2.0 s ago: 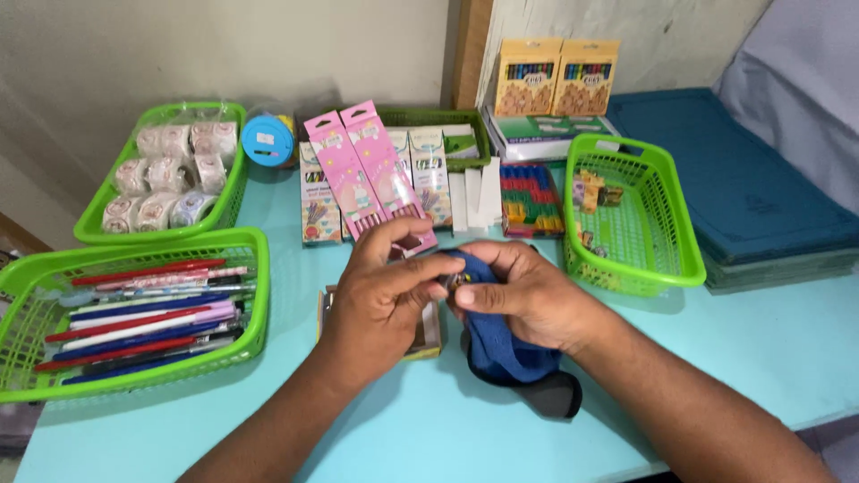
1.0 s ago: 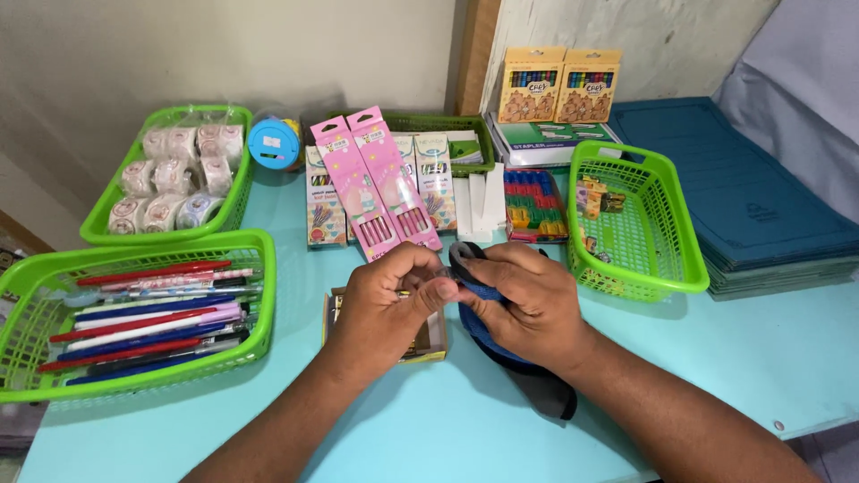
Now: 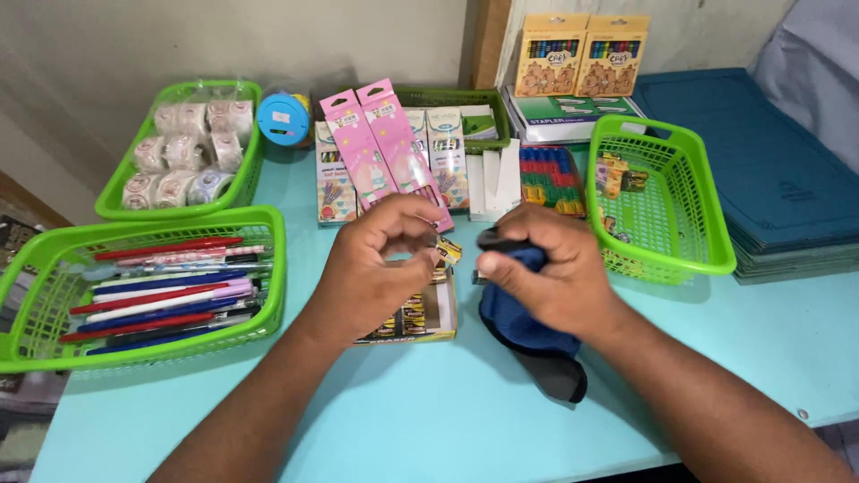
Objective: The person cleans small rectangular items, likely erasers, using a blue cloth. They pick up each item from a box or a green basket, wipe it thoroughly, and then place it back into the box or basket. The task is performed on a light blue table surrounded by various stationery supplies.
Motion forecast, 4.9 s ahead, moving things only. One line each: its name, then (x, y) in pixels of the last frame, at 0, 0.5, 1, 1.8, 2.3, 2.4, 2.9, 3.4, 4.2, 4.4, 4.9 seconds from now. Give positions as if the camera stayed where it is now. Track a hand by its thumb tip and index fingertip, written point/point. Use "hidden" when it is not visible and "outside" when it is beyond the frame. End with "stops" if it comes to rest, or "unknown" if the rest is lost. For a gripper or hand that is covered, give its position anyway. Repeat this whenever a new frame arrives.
blue and grey cloth: (529, 326) (532, 343) (537, 351) (582, 303) (567, 340) (565, 342) (555, 341) (529, 305) (503, 333) (501, 330) (492, 318)
small black and yellow eraser: (447, 251) (435, 275) (431, 275) hidden hidden hidden hidden hidden hidden hidden hidden
small black and yellow eraser: hidden hidden hidden (511, 283) (507, 285) (508, 286) (469, 263) (456, 246) (455, 258) (453, 255) (447, 246)
left hand: (435, 255)/(440, 225) (425, 296)/(423, 286) (414, 290)/(412, 284) (433, 294)/(438, 242) (434, 295)/(441, 231) (435, 291)/(442, 230) (461, 283)/(468, 256) (458, 273)/(454, 220) (445, 269)/(454, 240) (446, 267)/(458, 250) (438, 253)/(435, 231)
right hand: (482, 265)/(503, 252) (473, 286)/(457, 274) (468, 302)/(451, 295) (579, 221)/(567, 218) (515, 299)/(492, 284) (516, 300)/(491, 283) (481, 275)/(474, 253) (511, 253)/(519, 200) (467, 284)/(478, 269) (463, 282)/(461, 262) (450, 271)/(451, 218)

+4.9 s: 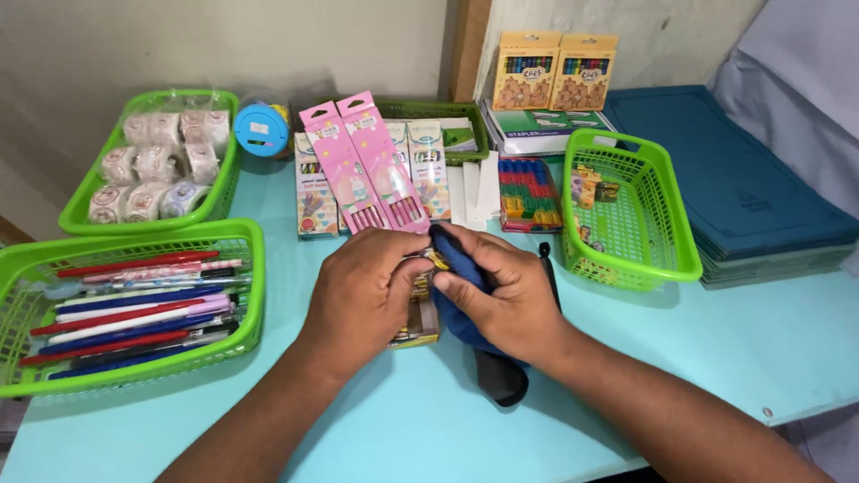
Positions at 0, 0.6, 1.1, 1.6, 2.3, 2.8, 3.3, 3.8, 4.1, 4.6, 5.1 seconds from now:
blue and grey cloth: (481, 329) (536, 317) (540, 332) (528, 338) (527, 341) (520, 344) (525, 335) (510, 332) (510, 340) (508, 348) (509, 352)
small black and yellow eraser: (435, 258) (414, 266) (416, 286) hidden hidden hidden hidden hidden hidden hidden hidden
small black and yellow eraser: hidden hidden hidden hidden (467, 286) (445, 263) (441, 279) (456, 290) (455, 285) (452, 291) (453, 296)
left hand: (426, 264)/(422, 243) (403, 278)/(405, 257) (421, 317)/(412, 294) (405, 310)/(407, 310) (417, 317)/(422, 248) (457, 314)/(449, 250) (452, 301)/(446, 258) (459, 309)/(466, 270) (457, 309)/(463, 254) (454, 308)/(468, 253) (459, 313)/(472, 259)
right hand: (437, 282)/(438, 229) (512, 208)/(516, 247) (492, 278)/(491, 272) (469, 296)/(461, 280) (475, 299)/(472, 283) (447, 276)/(460, 263) (493, 268)/(489, 234) (465, 257)/(465, 251) (467, 253)/(473, 265) (453, 289)/(439, 271) (448, 289)/(435, 287)

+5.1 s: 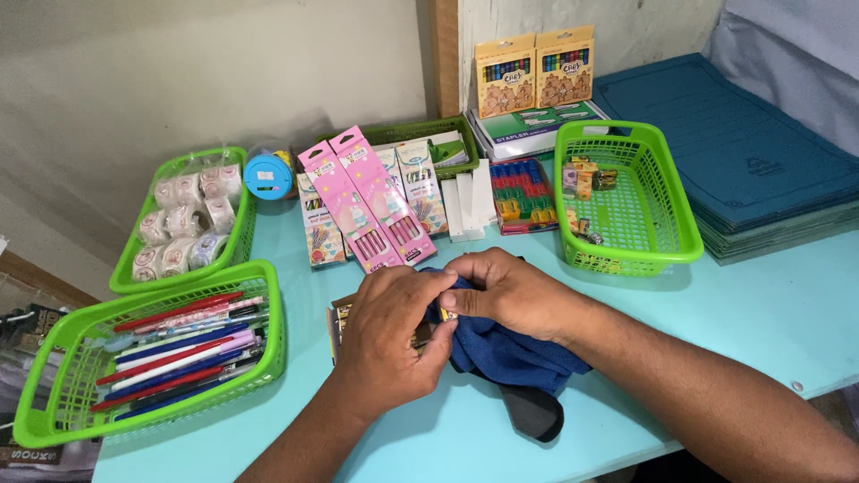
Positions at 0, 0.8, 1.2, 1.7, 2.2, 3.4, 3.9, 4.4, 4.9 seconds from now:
blue and grey cloth: (510, 357) (483, 371) (471, 363) (462, 363) (484, 354) (522, 353) (530, 331) (538, 315) (538, 311)
small black and yellow eraser: (446, 310) hidden hidden hidden (438, 292) (430, 321) (426, 325) hidden hidden
left hand: (451, 326)/(451, 275) (436, 329)/(404, 248) (438, 331)/(408, 244) (436, 328)/(409, 245) (443, 313)/(409, 238) (428, 341)/(426, 327) (418, 331)/(420, 326) (415, 332)/(419, 335) (424, 326)/(415, 318)
right hand: (443, 303)/(434, 303) (453, 334)/(412, 298) (450, 334)/(436, 313) (451, 327)/(413, 304) (452, 297)/(427, 272) (468, 278)/(472, 275) (487, 245)/(494, 243) (505, 223)/(507, 230) (508, 221)/(509, 226)

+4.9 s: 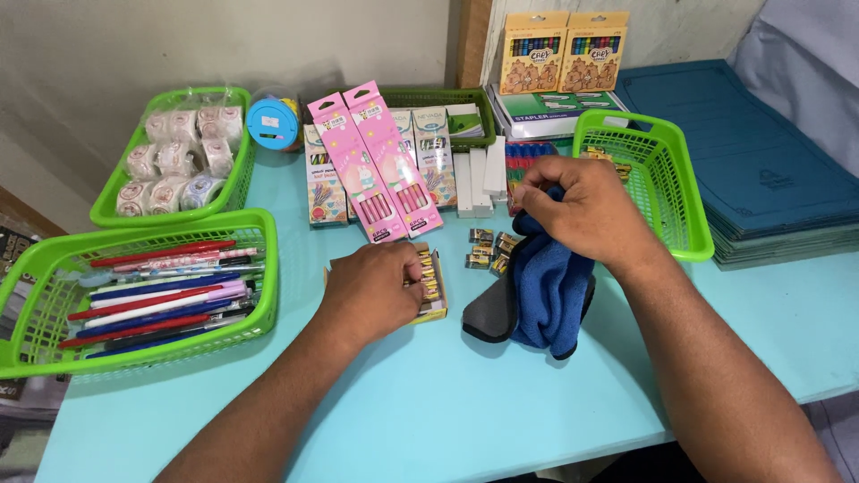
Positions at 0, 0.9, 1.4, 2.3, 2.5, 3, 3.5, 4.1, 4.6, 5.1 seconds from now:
blue and grey cloth: (540, 288) (536, 306) (533, 311) (515, 311) (503, 351) (506, 336) (505, 337) (507, 322) (518, 340) (525, 323)
small black and yellow eraser: hidden hidden (476, 237) (435, 257) (438, 256) (447, 254) (449, 245) (445, 242) (418, 253) hidden
left hand: (420, 293)/(412, 283) (428, 301)/(423, 222) (428, 277)/(430, 228) (454, 286)/(435, 242) (434, 271)/(440, 245) (429, 259)/(444, 276) (450, 269)/(445, 233) (440, 265)/(420, 203) (420, 263)/(421, 233) (421, 306)/(422, 302)
right hand: (522, 194)/(522, 200) (497, 245)/(496, 232) (476, 239)/(482, 230) (484, 223)/(484, 198) (459, 276)/(433, 232) (454, 266)/(452, 234) (454, 255)/(460, 232) (464, 246)/(475, 208) (464, 259)/(475, 251) (493, 220)/(493, 214)

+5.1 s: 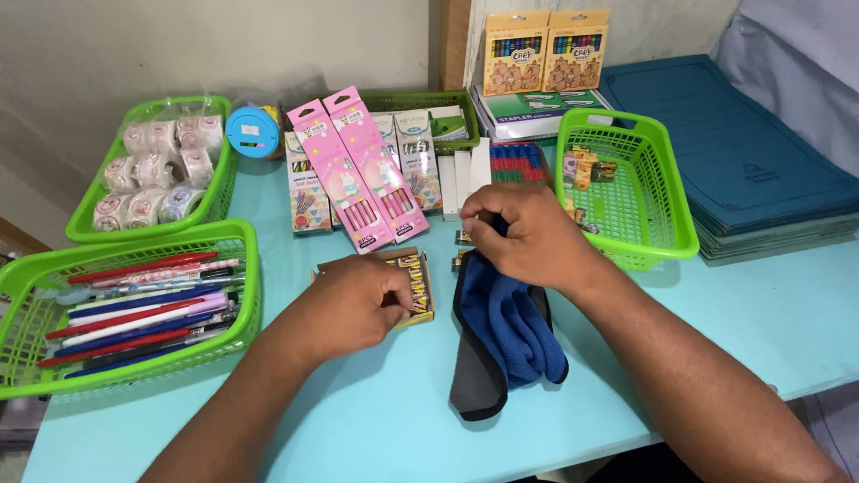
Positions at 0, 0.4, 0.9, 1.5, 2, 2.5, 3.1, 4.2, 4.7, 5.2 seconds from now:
blue and grey cloth: (503, 329) (504, 315) (541, 276) (559, 274) (540, 297) (544, 322) (533, 330) stops
left hand: (402, 314)/(403, 310) (399, 307)/(400, 301) (391, 311)/(400, 303) (401, 311)/(398, 305) (400, 310)/(399, 303) (403, 306)/(402, 305) (400, 307)/(397, 311) (403, 316)/(401, 306) (405, 281)/(400, 274) (406, 353)/(409, 234)
right hand: (469, 225)/(470, 220) (483, 213)/(483, 208) (574, 144)/(571, 146) (567, 177)/(566, 181) (519, 276)/(527, 258) (514, 292)/(554, 288) (450, 299)/(460, 286) (435, 311)/(431, 310) (481, 266)/(477, 217) (482, 285)/(489, 248)

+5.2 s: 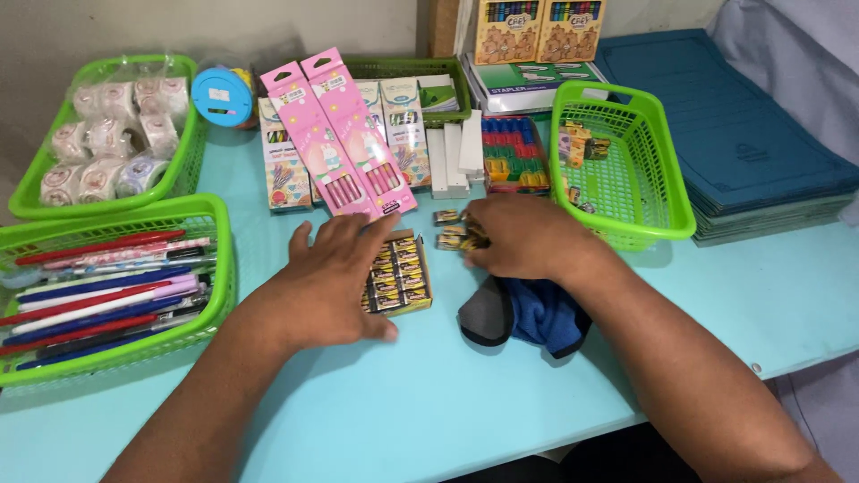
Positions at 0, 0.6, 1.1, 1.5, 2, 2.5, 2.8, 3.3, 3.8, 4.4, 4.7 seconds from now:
blue and grey cloth: (529, 310) (529, 310) (529, 310) (530, 295) (502, 322) (492, 289) (491, 296) (468, 300) (501, 280) (501, 299) (495, 303)
small black and yellow eraser: hidden (449, 238) (409, 243) (405, 246) (401, 250) (404, 247) (405, 245) (408, 242) (342, 225) (320, 250) (319, 252)
bunch of black and yellow erasers: (459, 231) (435, 239) hidden hidden hidden hidden hidden hidden (431, 240) stops
left hand: (389, 338)/(394, 212) (404, 280)/(398, 218) (416, 260)/(412, 224) (419, 265)/(424, 243) (406, 271)/(412, 246) (379, 266)/(394, 234) (394, 288)/(409, 260) (408, 265)/(411, 222) (350, 236)/(359, 214) (323, 269)/(319, 251) (303, 269)/(311, 251)
right hand: (471, 267)/(478, 228) (463, 256)/(454, 233) (432, 258)/(418, 233) (431, 251)/(417, 220) (443, 241)/(428, 216) (407, 295)/(367, 236) (427, 293)/(377, 259) (425, 231)/(415, 243) (495, 154)/(495, 180) (491, 219)/(462, 190) (459, 241)/(454, 215)

